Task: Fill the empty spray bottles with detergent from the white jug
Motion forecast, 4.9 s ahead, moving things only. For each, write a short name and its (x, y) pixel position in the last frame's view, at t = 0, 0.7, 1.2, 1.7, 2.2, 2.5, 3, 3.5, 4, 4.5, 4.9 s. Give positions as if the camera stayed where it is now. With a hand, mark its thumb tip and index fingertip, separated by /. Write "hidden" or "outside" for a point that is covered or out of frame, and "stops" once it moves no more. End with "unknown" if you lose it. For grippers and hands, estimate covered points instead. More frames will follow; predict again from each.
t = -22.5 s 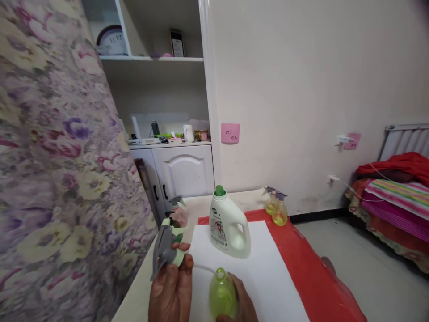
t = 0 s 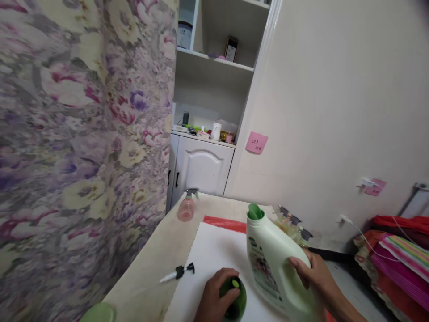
white detergent jug: (280, 267) (289, 301) (291, 301) (294, 298) (297, 294) stops
dark green bottle: (233, 298) (231, 309) (231, 313) (231, 315) (231, 315) (230, 315) (230, 314) stops
left hand: (236, 294)/(241, 279) (235, 298)/(240, 283) (236, 297)/(242, 285) stops
right hand: (287, 257)/(292, 268) (307, 320)/(312, 312) (304, 317)/(311, 307) (303, 313)/(310, 300) (303, 309)/(311, 294) (302, 306)/(311, 294) (303, 309)/(310, 291) (305, 307)/(310, 292) (302, 306)/(312, 291) stops

